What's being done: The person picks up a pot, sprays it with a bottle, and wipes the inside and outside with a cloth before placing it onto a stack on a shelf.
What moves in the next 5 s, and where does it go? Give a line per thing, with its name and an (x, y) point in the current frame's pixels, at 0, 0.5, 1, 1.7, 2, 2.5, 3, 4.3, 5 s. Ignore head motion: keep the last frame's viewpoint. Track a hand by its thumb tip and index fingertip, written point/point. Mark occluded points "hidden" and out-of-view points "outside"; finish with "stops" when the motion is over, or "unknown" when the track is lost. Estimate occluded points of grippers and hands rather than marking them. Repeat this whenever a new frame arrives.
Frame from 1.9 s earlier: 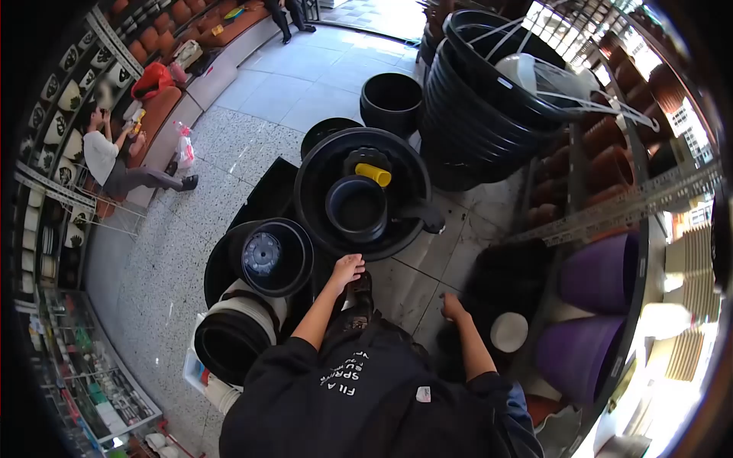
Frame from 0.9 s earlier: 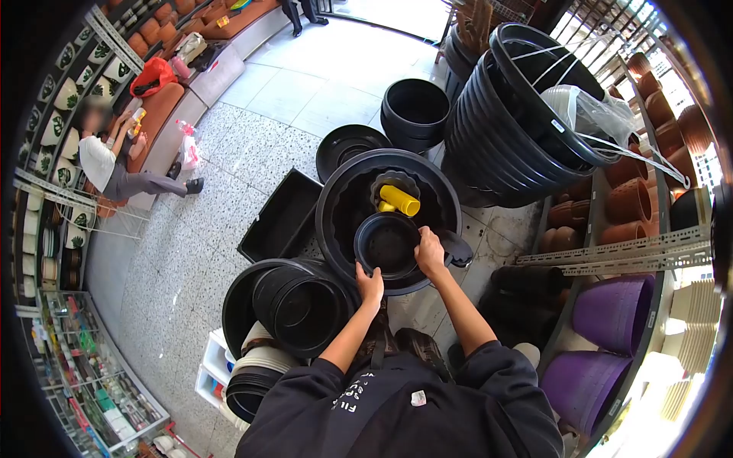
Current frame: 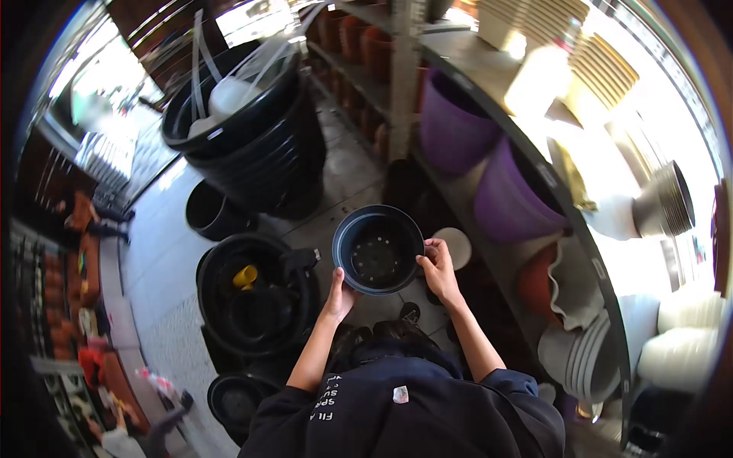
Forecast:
small black plastic pot: (378, 250) (445, 228) (393, 193) (368, 146) (379, 127) (407, 135) (405, 139) (415, 137) (429, 144)
white spray bottle with pink collar: (538, 78) (538, 78) (536, 79) (457, 263) (456, 272) (472, 283) (473, 278) (544, 96) (547, 83)
yellow cloth: (573, 175) (573, 175) (573, 175) (573, 175) (573, 175) (573, 175) (573, 175) (573, 175) (567, 153)
left hand: (338, 269)/(356, 259) (408, 235)/(427, 237) (359, 208)/(375, 208) (359, 177)/(322, 149) (381, 170)/(332, 125) (381, 184)/(395, 140) (383, 161)/(363, 148) (379, 145)/(378, 145) (385, 148)/(409, 154)
right hand: (419, 257)/(425, 244) (511, 201)/(529, 186) (538, 33)/(559, 35) (470, 192)/(456, 190) (478, 220)/(458, 229) (495, 230)/(477, 236) (496, 233)/(481, 237) (601, 51)/(591, 39) (558, 148)/(588, 143)

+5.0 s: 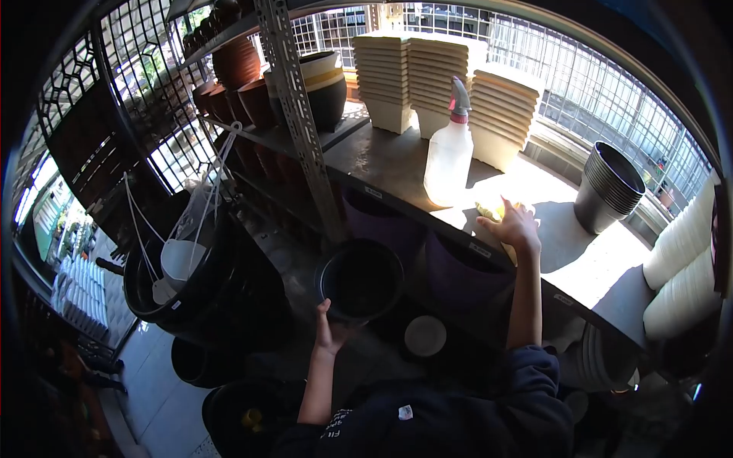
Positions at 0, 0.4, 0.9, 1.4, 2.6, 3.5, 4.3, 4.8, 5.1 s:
small black plastic pot: (360, 281) (383, 299) (386, 318) (387, 330) (374, 347) (364, 365) (318, 379) (373, 371) (433, 347)
yellow cloth: (493, 213) (462, 239) (362, 310) (382, 363) (399, 375) (384, 393) (348, 371) (376, 390) (438, 388)
left hand: (323, 300)/(347, 290) (346, 320)/(362, 311) (361, 356)/(351, 325) (359, 364)/(356, 338) (376, 361)/(342, 337) (355, 377)/(331, 357) (303, 398)/(289, 377) (360, 398)/(340, 361) (398, 358)/(400, 339)
right hand: (479, 223)/(508, 196) (461, 254)/(469, 232) (359, 327)/(357, 310) (372, 365)/(357, 360) (393, 381)/(391, 375) (356, 380)/(359, 379) (342, 355)/(336, 358) (354, 379)/(347, 378) (440, 391)/(427, 378)

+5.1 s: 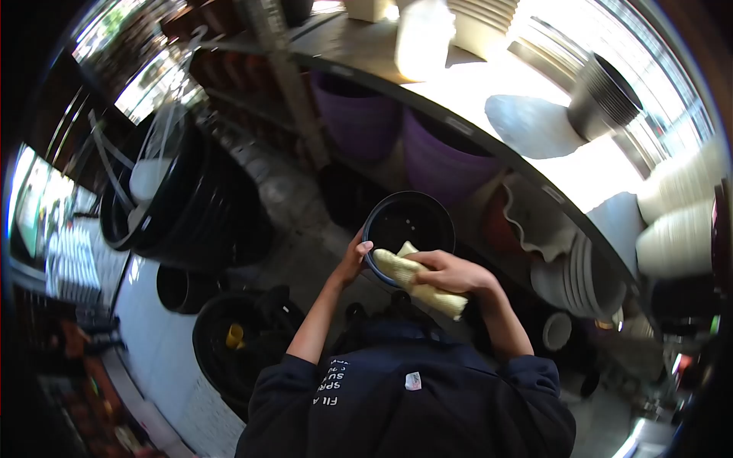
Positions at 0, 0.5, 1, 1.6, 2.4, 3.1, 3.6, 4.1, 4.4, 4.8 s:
small black plastic pot: (409, 234) (495, 276) (478, 268) (487, 255) (493, 246) (557, 166) (545, 123) (517, 149) (479, 113) (495, 199)
yellow cloth: (415, 278) (448, 291) (473, 310) (517, 281) (513, 240) (581, 188) (526, 179) (559, 180) (509, 211) (528, 181)
left hand: (369, 243)/(372, 225) (459, 267)/(469, 245) (475, 256)/(450, 234) (456, 199)/(462, 226) (489, 246)/(480, 251) (542, 169)/(526, 185) (471, 82)/(495, 97) (446, 116)/(463, 142) (412, 101)/(417, 143) (493, 240)/(475, 245)
right hand: (415, 278)/(400, 263) (457, 270)/(455, 269) (460, 298)/(466, 283) (527, 273)/(521, 268) (516, 238)/(519, 229) (572, 195)/(584, 182) (523, 187)/(524, 176) (548, 186)/(559, 169) (501, 224)/(512, 207) (540, 187)/(527, 174)

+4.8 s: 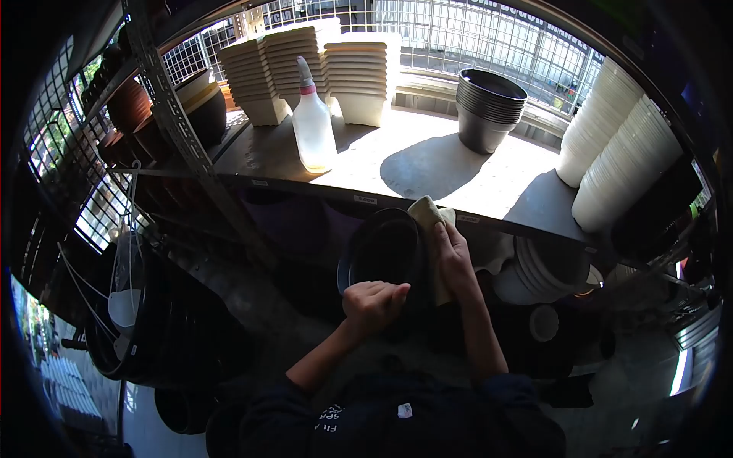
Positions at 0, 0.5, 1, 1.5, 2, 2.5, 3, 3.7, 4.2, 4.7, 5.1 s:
small black plastic pot: (386, 259) (388, 295) (359, 286) (330, 299) (355, 290) (469, 156) (498, 64) (492, 89) stops
yellow cloth: (433, 222) (413, 243) (412, 254) (361, 147) (367, 170) stops
left hand: (408, 287)/(397, 297) (393, 347)/(382, 333) (325, 303)/(323, 292) (296, 318)/(292, 299) (309, 295)/(307, 277) (413, 151)/(416, 126) (466, 46)/(459, 45) (446, 179)/(437, 193) (360, 397)/(354, 401) (348, 450)/(353, 449) outside
right hand: (437, 226)/(426, 219) (413, 253)/(406, 246) (395, 262)/(402, 255) (360, 166)/(362, 139) (396, 331)/(396, 292) (511, 196)/(519, 170) (540, 80)/(539, 74) (450, 206)/(450, 192) (385, 357)/(377, 357) (374, 363)/(374, 362) (268, 443)/(266, 436)

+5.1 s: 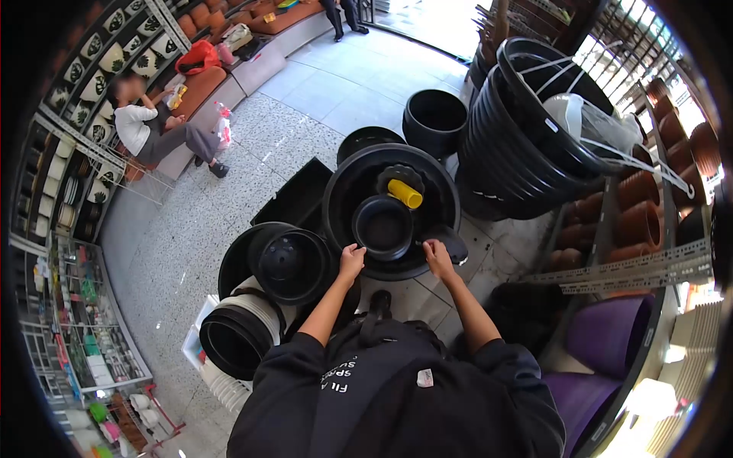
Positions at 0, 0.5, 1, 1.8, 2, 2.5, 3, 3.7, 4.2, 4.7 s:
small black plastic pot: (383, 227) (383, 226) (383, 226) (474, 254) (507, 303) (543, 357) (541, 354) (609, 280) (616, 285) (619, 317)
white spray bottle with pink collar: (651, 406) (651, 406) (651, 406) (651, 406) (651, 406) (651, 406) (656, 397) (549, 414) (535, 422) (538, 426)
left hand: (364, 247)/(356, 243) (366, 239)/(354, 238) (364, 239)/(357, 237) (444, 254)/(449, 235) (489, 295)/(493, 285) (550, 357)/(540, 359) (548, 354)/(540, 348) (605, 315)/(617, 260) (601, 326)/(630, 275) (602, 335)/(638, 312)
right hand: (423, 245)/(428, 243) (403, 239)/(414, 227) (408, 236)/(415, 228) (493, 290)/(505, 287) (516, 348)/(527, 348) (628, 424)/(631, 431) unknown

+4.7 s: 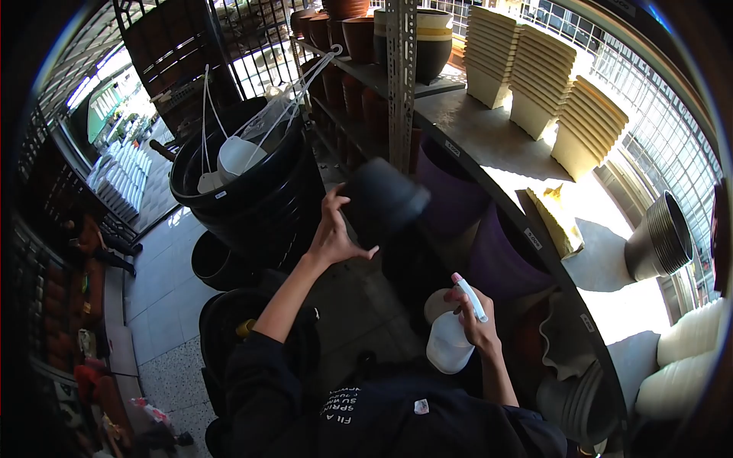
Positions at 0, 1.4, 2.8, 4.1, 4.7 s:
small black plastic pot: (383, 202) (388, 287) (427, 277) (425, 311) (428, 318)
white spray bottle with pink collar: (454, 337) (519, 147) (525, 142) stops
yellow cloth: (554, 220) (554, 220) (464, 280) (406, 335) hidden
left hand: (374, 240)/(348, 197) (366, 288)/(372, 290) (415, 292)/(395, 257) (399, 319)/(394, 286) (401, 319)/(399, 290)
right hand: (463, 292)/(452, 299) (544, 88)/(555, 82) (461, 296)/(456, 282) (406, 306)/(393, 314) (397, 324)/(399, 304)

